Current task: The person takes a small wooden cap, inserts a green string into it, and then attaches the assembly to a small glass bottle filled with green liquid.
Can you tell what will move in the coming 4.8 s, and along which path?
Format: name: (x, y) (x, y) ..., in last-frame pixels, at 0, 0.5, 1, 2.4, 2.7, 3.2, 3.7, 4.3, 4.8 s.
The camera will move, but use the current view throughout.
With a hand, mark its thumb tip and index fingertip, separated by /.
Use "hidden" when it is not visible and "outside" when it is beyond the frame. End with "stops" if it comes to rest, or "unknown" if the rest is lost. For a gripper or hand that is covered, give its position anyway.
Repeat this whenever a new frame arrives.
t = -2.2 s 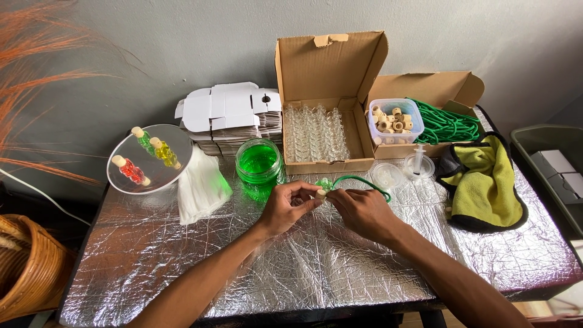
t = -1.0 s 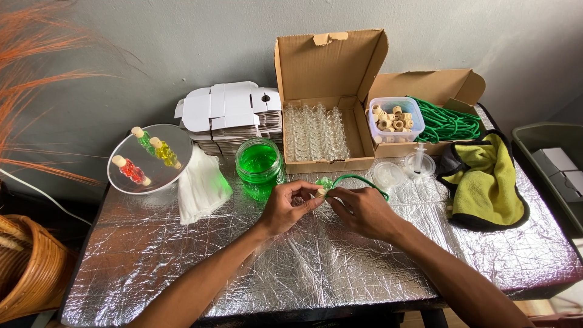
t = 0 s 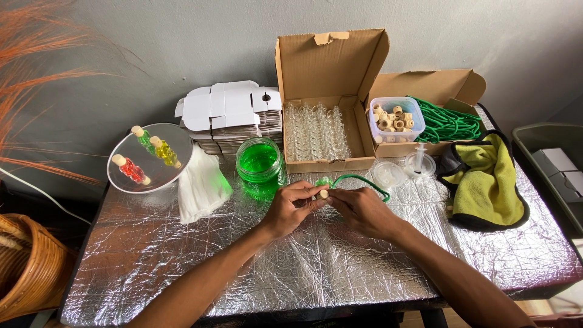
right hand: (333, 202)/(323, 199) (331, 202)/(322, 207) (328, 204)/(323, 205) (326, 203)/(327, 210) (326, 203)/(330, 218) (330, 205)/(337, 217) (329, 205)/(332, 217) stops

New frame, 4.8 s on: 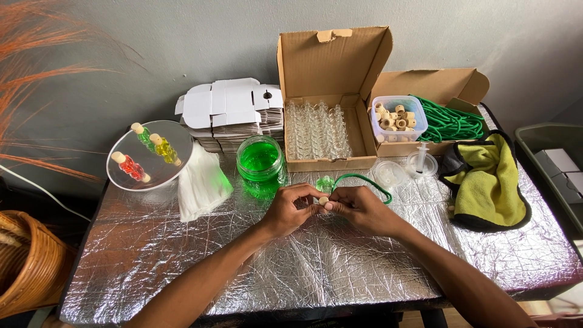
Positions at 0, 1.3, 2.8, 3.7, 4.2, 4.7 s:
green string: (378, 187) (387, 191) (390, 198) (388, 201) (388, 207) (389, 207)
left hand: (328, 208)/(327, 197) (321, 202)/(326, 199) (325, 207)/(324, 198) (322, 199)/(326, 201) (320, 199)/(332, 211) (318, 197)/(328, 212)

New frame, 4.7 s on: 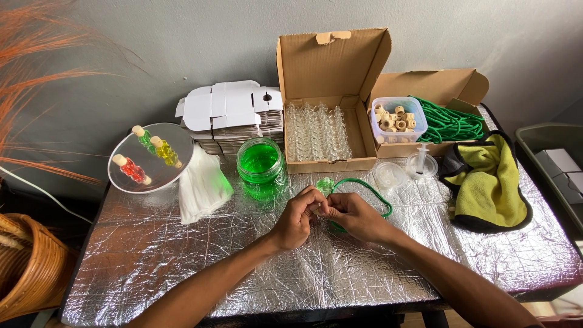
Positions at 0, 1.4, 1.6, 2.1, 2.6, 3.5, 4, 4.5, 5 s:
small wooden cap: hidden (329, 233) (329, 233) (329, 233) (324, 226) (325, 202) (322, 203) (318, 195) (318, 193)
green string: (389, 209) (397, 206) (399, 207) (382, 230) (395, 202) (394, 199) (392, 199) (348, 207) (390, 199)
left hand: (318, 199)/(328, 213) (325, 205)/(330, 204) (329, 213)/(334, 212) (323, 201)/(326, 201) (319, 212)/(331, 205) (324, 205)/(327, 196) (324, 205)/(325, 204) (320, 201)/(324, 194) (318, 199)/(324, 195)
right hand: (319, 209)/(322, 222) (328, 194)/(331, 212) (326, 195)/(328, 209) (343, 200)/(341, 209) (334, 240)/(333, 232) (334, 213)/(333, 211) (333, 209)/(329, 204) (343, 188)/(336, 191) (330, 207)/(329, 193)

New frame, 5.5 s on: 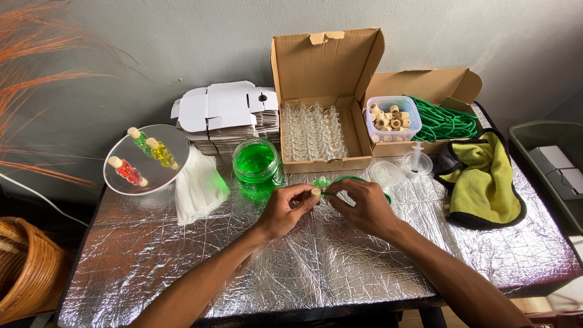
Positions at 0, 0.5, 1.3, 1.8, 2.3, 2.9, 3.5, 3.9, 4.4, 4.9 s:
small wooden cap: (315, 192) (317, 195) (317, 200) (316, 201) (315, 203) stops
green string: (387, 198) (385, 195) (383, 198) (381, 195) (379, 196) (375, 195) (360, 181) (368, 187) (338, 199) (346, 188)
left hand: (316, 197)/(322, 194) (318, 202)/(323, 198) (324, 210)/(320, 196) (320, 207)/(317, 196) (317, 205)/(311, 202) (325, 215)/(310, 211) (324, 212)/(309, 209) (326, 214)/(310, 210) (324, 209)/(308, 209) (326, 215)/(313, 210)
right hand: (329, 200)/(325, 195) (330, 201)/(324, 201) (328, 204)/(323, 200) (323, 203)/(322, 201) (321, 210)/(320, 208) (324, 211)/(324, 211) (331, 202)/(330, 204) (319, 203)/(321, 208) (343, 181)/(340, 195) (386, 166)/(366, 178)

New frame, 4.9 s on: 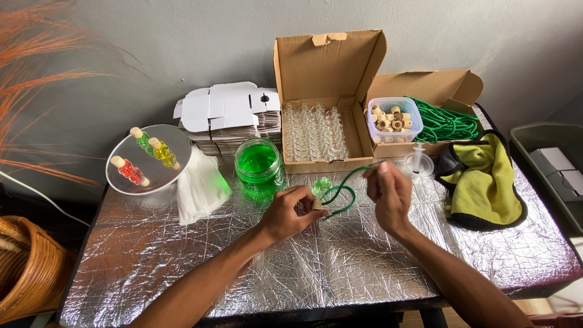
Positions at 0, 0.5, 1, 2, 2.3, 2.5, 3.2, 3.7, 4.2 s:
small wooden cap: (317, 206) (319, 203) (315, 198) (313, 194) (301, 187) (301, 188) (333, 197) (317, 218) hidden
green string: (346, 189) (312, 206) (302, 202) (301, 187) (307, 190) (307, 188) (330, 179) (317, 225) (307, 215)
left hand: (327, 216)/(314, 211) (322, 210)/(326, 203) (316, 202)/(324, 196) (309, 185)/(321, 185) (288, 176)/(309, 182) (285, 176)/(305, 184) (318, 202)/(336, 216) (315, 196)/(324, 185) (313, 197)/(314, 201)
right hand: (386, 167)/(366, 179) (328, 215)/(314, 200) (322, 206)/(319, 213) (325, 207)/(335, 222) (326, 204)/(336, 221) (337, 191)/(341, 208) (343, 189)/(344, 210) (319, 231)/(319, 243) (329, 207)/(320, 205)

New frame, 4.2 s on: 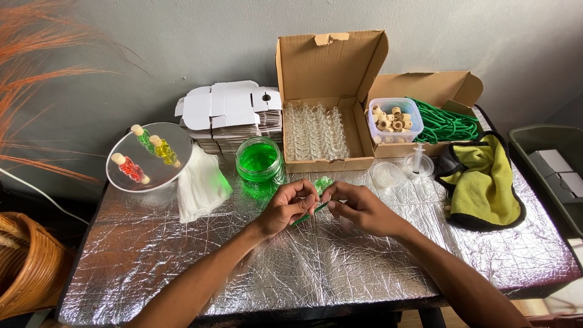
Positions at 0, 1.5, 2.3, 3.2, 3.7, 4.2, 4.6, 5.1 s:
green string: (308, 214) (310, 226) (307, 227) (302, 226) (300, 229) (298, 234) (297, 236) (297, 240)
left hand: (314, 196)/(315, 200) (320, 197)/(324, 202) (324, 210)/(324, 203) (328, 215)/(326, 199) (327, 208)/(325, 206) (329, 214)/(328, 211) (328, 218)/(326, 216) (323, 209)/(327, 209)
right hand: (330, 206)/(321, 205) (328, 203)/(330, 212) (326, 204)/(328, 214) (326, 200)/(332, 217) (322, 200)/(329, 217) stops

